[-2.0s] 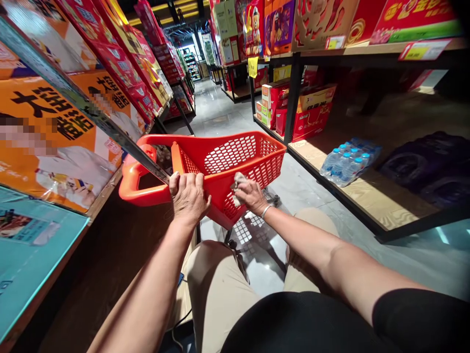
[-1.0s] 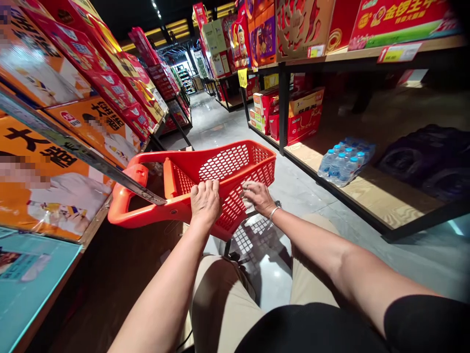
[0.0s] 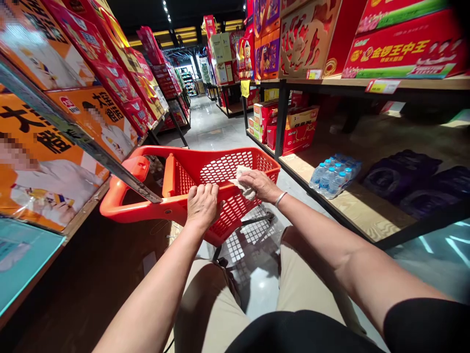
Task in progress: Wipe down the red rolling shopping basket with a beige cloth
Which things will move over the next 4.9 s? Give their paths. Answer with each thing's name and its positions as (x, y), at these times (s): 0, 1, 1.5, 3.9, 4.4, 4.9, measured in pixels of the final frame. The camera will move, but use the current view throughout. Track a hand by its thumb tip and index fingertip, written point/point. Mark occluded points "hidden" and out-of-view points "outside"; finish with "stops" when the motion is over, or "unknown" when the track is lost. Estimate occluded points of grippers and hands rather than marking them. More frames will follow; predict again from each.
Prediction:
red rolling shopping basket: (206, 184) (205, 182) (202, 182) (202, 182) (206, 178) (204, 175)
beige cloth: (245, 182) (270, 173) (251, 197) hidden (267, 178) (252, 194)
left hand: (221, 199)/(218, 191) (217, 195)/(212, 184) (223, 195)/(219, 182) (226, 195)/(225, 182) (225, 194)/(225, 174) (241, 204)/(242, 186)
right hand: (245, 188)/(237, 181) (268, 179)/(262, 171) (250, 207)/(244, 205) unknown

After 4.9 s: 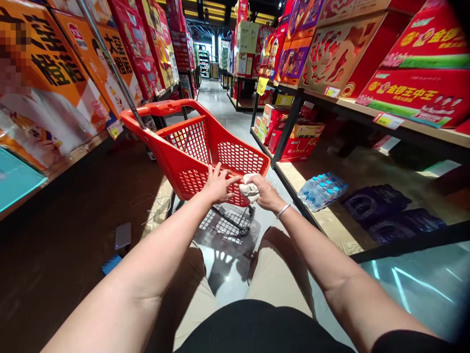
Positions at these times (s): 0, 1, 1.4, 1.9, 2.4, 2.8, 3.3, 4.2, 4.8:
beige cloth: (250, 187) (259, 166) (252, 185) (244, 210) (243, 210) (258, 184) (258, 182) (257, 177) (240, 184)
left hand: (235, 194)/(241, 177) (228, 200)/(237, 179) (237, 192)/(236, 180) (237, 182)/(236, 182) (237, 183)/(236, 181) (236, 185)/(237, 182) (238, 191)/(237, 185) (226, 187)/(222, 187) (204, 196)/(206, 183)
right hand: (250, 194)/(246, 185) (258, 173)/(255, 166) (250, 191)/(249, 180) (242, 214)/(243, 203) (241, 213)/(244, 208) (252, 194)/(254, 185) unknown

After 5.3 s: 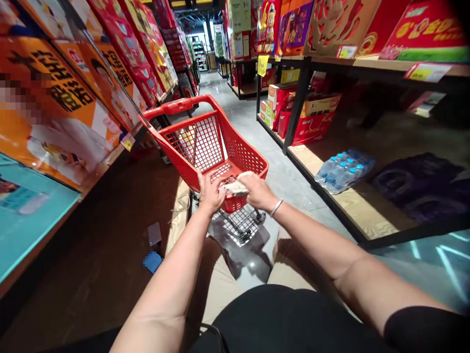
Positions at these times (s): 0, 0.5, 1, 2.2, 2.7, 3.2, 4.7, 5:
beige cloth: (238, 185) (249, 176) (257, 170) (247, 197) (252, 186) (233, 193) (252, 177) (249, 179)
right hand: (248, 190)/(236, 182) (256, 182)/(245, 173) (258, 177)/(252, 172) (248, 206)/(239, 206) (247, 199)/(243, 198) (231, 206)/(223, 206) (255, 182)/(249, 178) (251, 185)/(245, 181)

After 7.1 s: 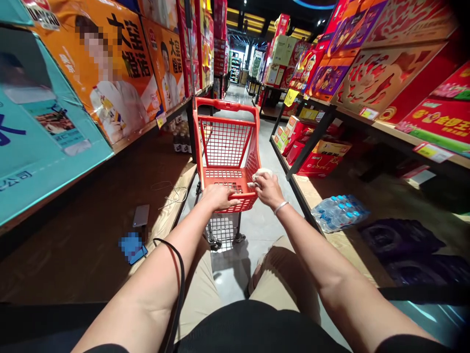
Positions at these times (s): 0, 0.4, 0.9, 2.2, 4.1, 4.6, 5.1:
red rolling shopping basket: (228, 160) (230, 159) (234, 161) (243, 161) (232, 167) stops
beige cloth: (259, 176) (258, 177) (259, 180) (251, 204) (252, 193) (243, 206) (249, 190)
left hand: (240, 202)/(233, 194) (243, 201)/(238, 196) (239, 199)/(237, 194) (235, 197)/(243, 197) (237, 206)/(226, 207) (238, 216)/(238, 200) (235, 212)/(232, 200)
right hand: (255, 184)/(252, 184) (258, 181)/(256, 180) (259, 189)/(258, 182) (250, 214)/(243, 210) (252, 199)/(253, 186) (245, 212)/(241, 202) unknown

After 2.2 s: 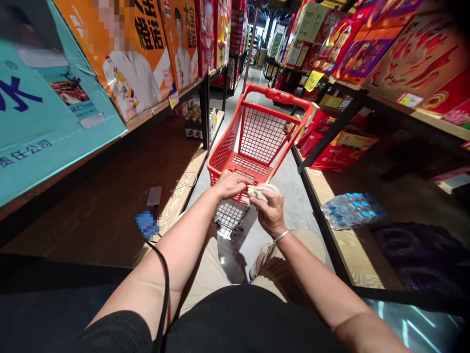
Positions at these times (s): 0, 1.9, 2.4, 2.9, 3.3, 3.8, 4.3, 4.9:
red rolling shopping basket: (256, 147) (244, 152) stops
beige cloth: (260, 192) (262, 181) (252, 193) (259, 178) (265, 166) (252, 195) (248, 193) (254, 165)
left hand: (245, 184)/(253, 184) (246, 192)/(235, 193) (246, 202)/(247, 186) (243, 199)/(241, 186) (246, 202)/(241, 186) (240, 201)/(239, 186) (231, 200)/(240, 187) (232, 195)/(236, 186)
right hand: (258, 202)/(251, 197) (261, 187)/(263, 174) (253, 199)/(250, 189) unknown

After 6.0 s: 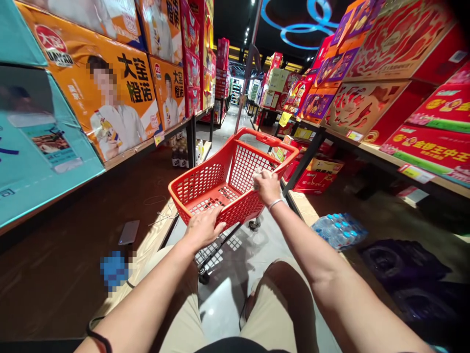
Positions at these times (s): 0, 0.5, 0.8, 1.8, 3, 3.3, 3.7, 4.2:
red rolling shopping basket: (231, 183) (233, 185) (235, 184) (241, 184) (243, 185) stops
beige cloth: (258, 177) (272, 171) (260, 181) (256, 187) (294, 187) (249, 206) (281, 199) (271, 209)
left hand: (223, 222)/(222, 208) (219, 215)/(222, 208) (213, 208)/(219, 202) (238, 209)/(239, 190) (238, 208)/(241, 193) (236, 210)/(241, 193) stops
right hand: (258, 185)/(253, 179) (272, 176)/(266, 170) (262, 186)/(256, 178) (251, 196)/(246, 190) (287, 196)/(284, 192) (248, 212)/(245, 211) (280, 204)/(274, 204) (265, 216)/(268, 211)

